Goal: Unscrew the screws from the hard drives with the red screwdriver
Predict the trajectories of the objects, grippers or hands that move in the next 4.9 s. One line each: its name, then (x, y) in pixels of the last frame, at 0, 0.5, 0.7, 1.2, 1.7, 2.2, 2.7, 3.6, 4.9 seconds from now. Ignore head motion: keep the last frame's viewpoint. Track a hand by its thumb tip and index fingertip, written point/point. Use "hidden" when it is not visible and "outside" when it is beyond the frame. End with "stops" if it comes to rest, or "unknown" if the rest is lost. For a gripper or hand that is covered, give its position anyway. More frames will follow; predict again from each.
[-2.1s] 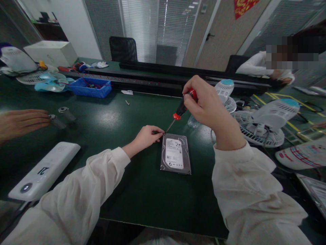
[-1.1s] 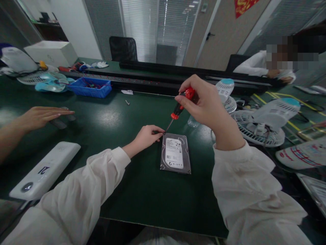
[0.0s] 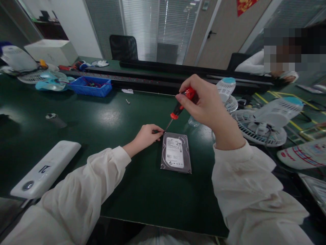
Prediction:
red and black screwdriver: (179, 108) (184, 104) (200, 97) (225, 92) (223, 94) (220, 95) (220, 94) (192, 98) (180, 107)
right hand: (176, 96)/(181, 96) (183, 89)/(190, 90) (205, 80)/(213, 80) (240, 67)/(250, 69) (233, 69)/(244, 72) (232, 68)/(239, 72) (229, 68)/(241, 73) (195, 85)/(206, 82) (179, 98)/(179, 91)

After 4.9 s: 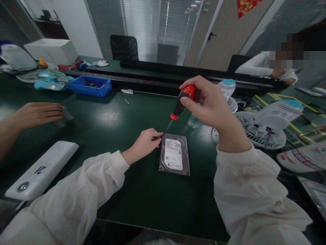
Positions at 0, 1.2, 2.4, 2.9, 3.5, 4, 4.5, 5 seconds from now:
right hand: (178, 100)/(178, 92) (179, 97)/(172, 90) (182, 102)/(179, 91) (174, 102)/(176, 89) (179, 101)/(175, 95) (173, 103)/(170, 89) (174, 102)/(175, 94) (175, 96)/(178, 92)

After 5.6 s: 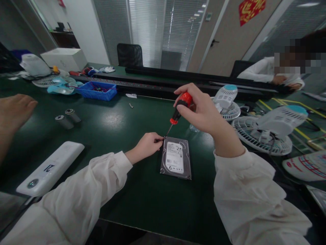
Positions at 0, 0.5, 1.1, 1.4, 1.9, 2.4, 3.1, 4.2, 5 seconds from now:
right hand: (178, 108)/(173, 96) (176, 108)/(175, 98) (175, 103)/(176, 96) (182, 108)/(175, 99) (181, 107)/(175, 100) (180, 106)/(177, 98) (181, 107)/(177, 95) (180, 106)/(180, 98) (177, 106)/(181, 95)

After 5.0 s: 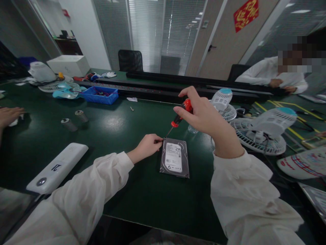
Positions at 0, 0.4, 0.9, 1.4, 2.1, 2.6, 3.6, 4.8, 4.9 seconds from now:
right hand: (175, 110)/(178, 99) (174, 112)/(176, 100) (174, 110)/(176, 102) (176, 111)/(175, 99) (177, 106)/(177, 102) (180, 111)/(175, 101) (181, 114)/(177, 105) stops

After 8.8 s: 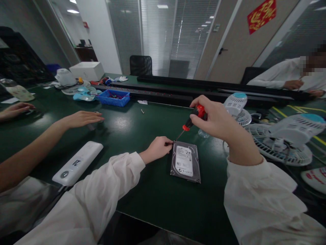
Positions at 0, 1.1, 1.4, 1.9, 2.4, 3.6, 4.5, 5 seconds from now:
right hand: (191, 116)/(190, 110) (189, 117)/(188, 108) (189, 119)/(188, 104) (193, 123)/(188, 106) (194, 117)/(190, 110) (191, 114)/(193, 107) (196, 110)/(189, 109) (195, 110)/(194, 107)

